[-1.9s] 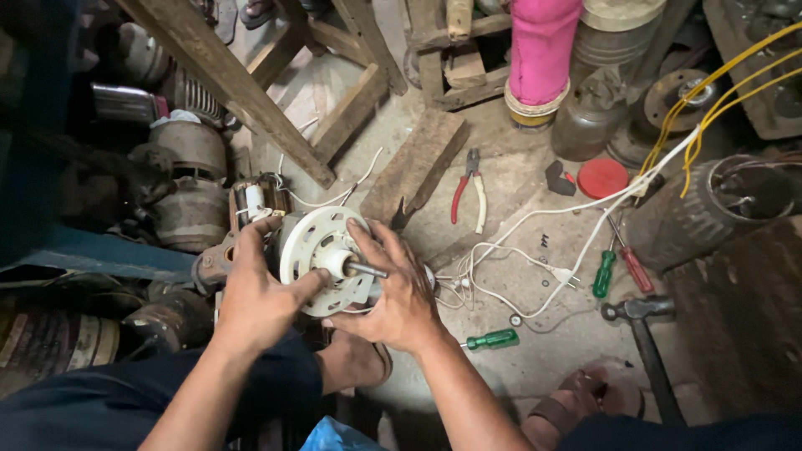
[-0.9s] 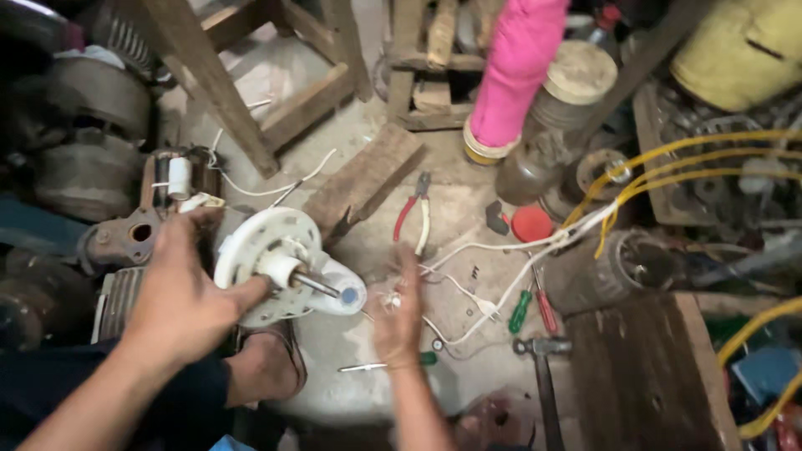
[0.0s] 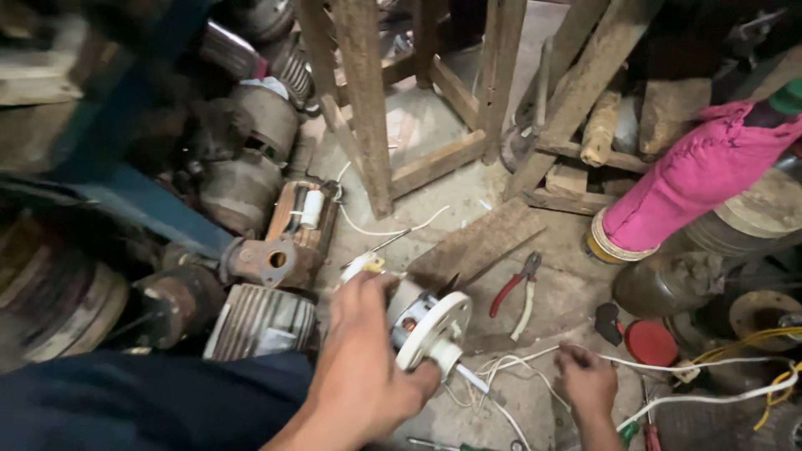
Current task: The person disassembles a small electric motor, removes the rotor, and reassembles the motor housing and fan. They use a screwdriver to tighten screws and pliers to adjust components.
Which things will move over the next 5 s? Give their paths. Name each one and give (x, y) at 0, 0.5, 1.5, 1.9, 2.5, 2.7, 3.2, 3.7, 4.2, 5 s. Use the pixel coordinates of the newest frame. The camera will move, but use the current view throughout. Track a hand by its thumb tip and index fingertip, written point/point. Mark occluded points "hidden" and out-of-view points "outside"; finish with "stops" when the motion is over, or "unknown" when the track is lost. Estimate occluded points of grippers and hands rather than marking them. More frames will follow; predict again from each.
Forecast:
white fan motor assembly: (420, 328) (419, 340) (427, 350) (432, 347) (427, 328) (428, 331) (425, 298) (436, 353) (444, 355) (445, 351)
small dark screw: hidden (507, 337) (442, 368) (444, 367) hidden hidden hidden hidden hidden hidden
left hand: (431, 364)/(388, 275) (434, 367)/(384, 286) (436, 378)/(394, 297) (440, 378)/(395, 296) (438, 370)/(382, 285) (440, 348)/(387, 260) (430, 319)/(407, 264) (447, 391)/(404, 288) (445, 379)/(409, 287) (447, 380)/(406, 296)
right hand: (562, 354)/(566, 346) (514, 354)/(514, 334) (445, 378)/(452, 359) (450, 378)/(458, 365) (453, 375)/(461, 358) (480, 319)/(490, 300) (471, 304)/(478, 287) (452, 382)/(461, 368) (425, 434)/(501, 344) (471, 401)/(482, 384)

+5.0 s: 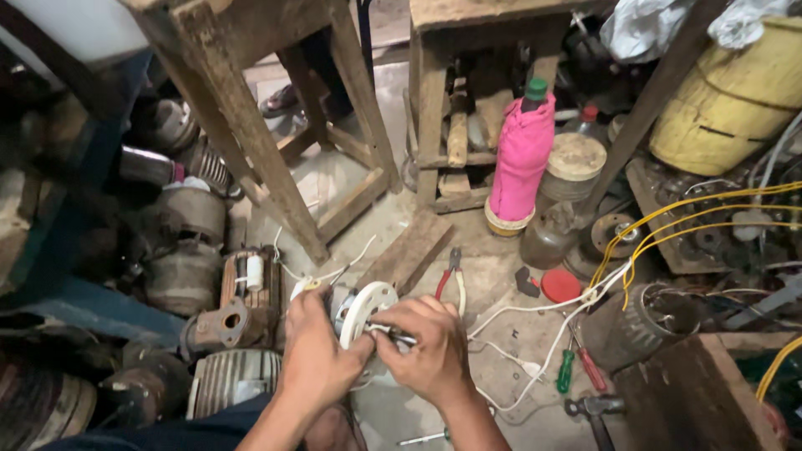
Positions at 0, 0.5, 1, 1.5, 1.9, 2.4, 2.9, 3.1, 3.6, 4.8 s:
white fan motor assembly: (360, 316) (358, 316) (356, 320) (359, 316) (358, 315) (357, 316) (352, 315) (348, 325) (340, 338) (329, 318)
left hand: (367, 336)/(320, 287) (370, 335)/(323, 284) (372, 337)/(321, 284) (371, 335)/(322, 284) (369, 335)/(320, 283) (367, 333)/(315, 285) (358, 336)/(311, 283) (352, 342)/(305, 288) (338, 348)/(291, 305) (326, 324)/(294, 290)
right hand: (378, 335)/(380, 320) (372, 330)/(378, 320) (371, 333)/(374, 320) (371, 330)/(375, 318) (371, 330)/(373, 317) (502, 294)/(503, 291) (507, 338)/(513, 333) (506, 336)/(513, 334) (504, 335)/(507, 330) (381, 336)/(382, 327)

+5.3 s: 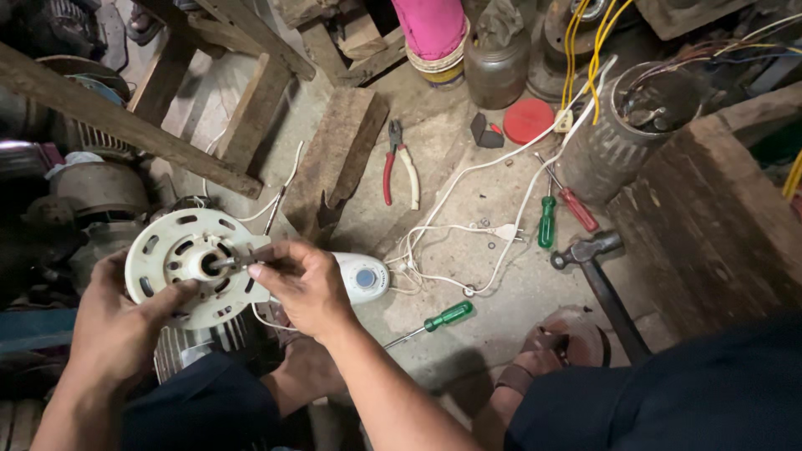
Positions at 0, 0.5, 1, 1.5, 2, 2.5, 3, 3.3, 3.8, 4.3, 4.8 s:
white fan motor assembly: (198, 269) (197, 269) (199, 271) (202, 271) (200, 271) (199, 270) (200, 273) (205, 271) (214, 279) (228, 277) (214, 271)
small dark screw: (484, 222) (484, 222) (484, 222) (484, 222) (484, 222) (484, 222) (484, 222) (484, 222) (445, 238) (391, 221) (291, 189)
left hand: (187, 283)/(142, 255) (189, 283)/(144, 254) (190, 282)/(146, 254) (192, 284)/(144, 255) (193, 282)/(143, 253) (194, 282)/(144, 253) (198, 285)/(140, 254) (202, 286)/(141, 251) (217, 297)/(138, 252) (234, 304)/(152, 245) (217, 290)/(145, 244)
right hand: (254, 273)/(257, 260) (244, 279)/(249, 268) (239, 281)/(246, 269) (237, 281)/(249, 266) (241, 282)/(250, 267) (238, 282)/(242, 259) (238, 280)/(240, 262) (242, 279)/(244, 260) (439, 234)/(443, 224) (472, 208)/(473, 201) (310, 200)/(305, 183)

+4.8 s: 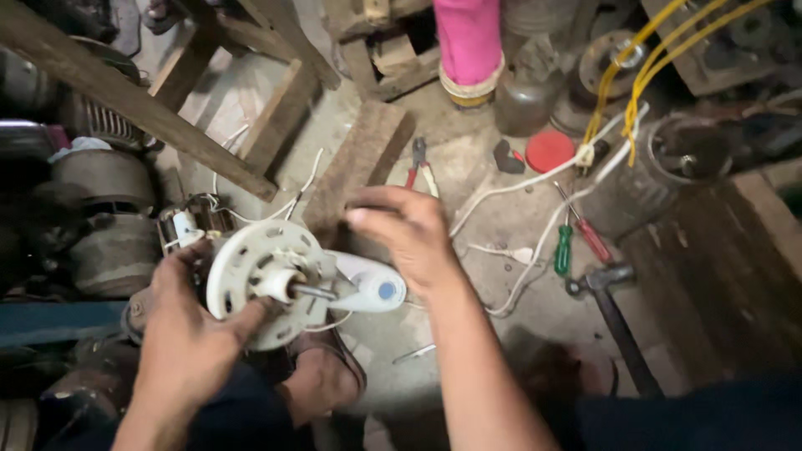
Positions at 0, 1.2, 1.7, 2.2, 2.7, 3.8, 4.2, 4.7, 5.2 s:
white fan motor assembly: (263, 283) (272, 295) (268, 303) (259, 304) (254, 285) (252, 288) (276, 302) stops
small dark screw: (348, 209) (290, 280) (291, 289) hidden hidden hidden hidden hidden hidden
left hand: (267, 303)/(198, 250) (274, 316)/(206, 258) (279, 324)/(201, 263) (275, 332)/(192, 264) (271, 318)/(191, 253) (268, 315)/(196, 253) (233, 289)/(212, 259) (285, 315)/(208, 263) (282, 321)/(205, 263)
right hand: (363, 220)/(356, 203) (306, 280)/(301, 239) (304, 287)/(309, 250) (297, 288)/(299, 263) (551, 314)/(564, 326) (435, 283)/(437, 275) (325, 348)/(328, 326) (304, 347)/(304, 331) (296, 347)/(298, 334)

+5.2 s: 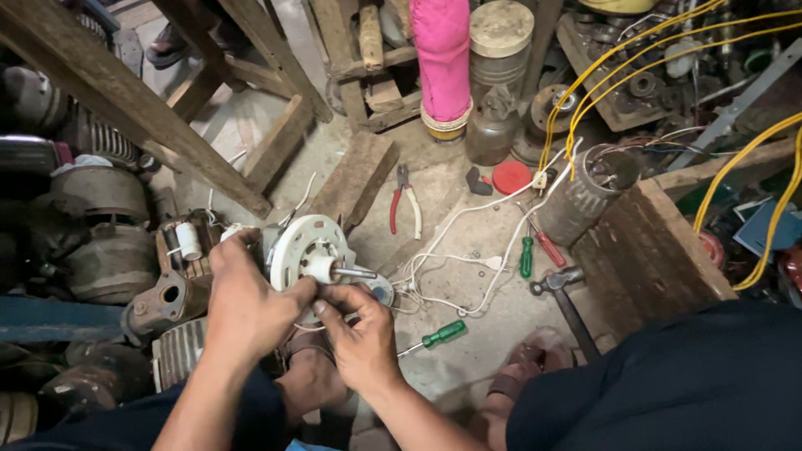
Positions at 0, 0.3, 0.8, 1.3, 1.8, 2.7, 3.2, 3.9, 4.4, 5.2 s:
white fan motor assembly: (305, 266) (305, 267) (302, 264) (300, 263) (295, 264) (283, 261) (287, 265) (288, 266) stops
long green-handled screwdriver: (426, 341) (426, 341) (426, 341) (426, 341) (426, 341) (416, 259) (393, 260) (383, 264) stops
left hand: (308, 281)/(243, 235) (307, 282)/(242, 234) (307, 282)/(241, 232) (308, 281)/(240, 233) (308, 284)/(234, 235) (287, 265)/(212, 252) (288, 269)/(210, 257) (290, 268)/(213, 258) stops
right hand: (318, 306)/(318, 297) (319, 305)/(323, 293) (320, 305)/(323, 293) (318, 305)/(323, 290) (409, 307)/(419, 307) (434, 259)/(482, 244) (407, 253)/(461, 231) (403, 256)/(455, 234) (401, 253)/(457, 232) (409, 249)/(455, 233)

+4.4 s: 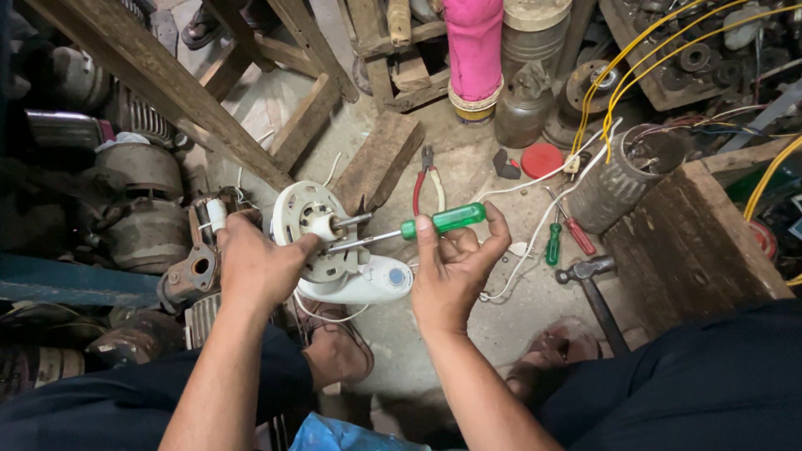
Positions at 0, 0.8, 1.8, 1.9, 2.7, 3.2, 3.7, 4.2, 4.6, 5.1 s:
long green-handled screwdriver: (406, 231) (403, 230) (405, 228) (405, 222) (403, 222) (396, 223) (392, 220) (394, 225) (395, 220) (392, 218)
right hand: (425, 224)/(483, 205) (433, 219)/(481, 205) (444, 212)/(485, 199) (447, 207)/(484, 192) (440, 213)/(485, 189) (431, 211)/(478, 188) (437, 204)/(474, 192) (434, 204)/(474, 193) (447, 201)/(472, 196) (449, 197)/(470, 191)

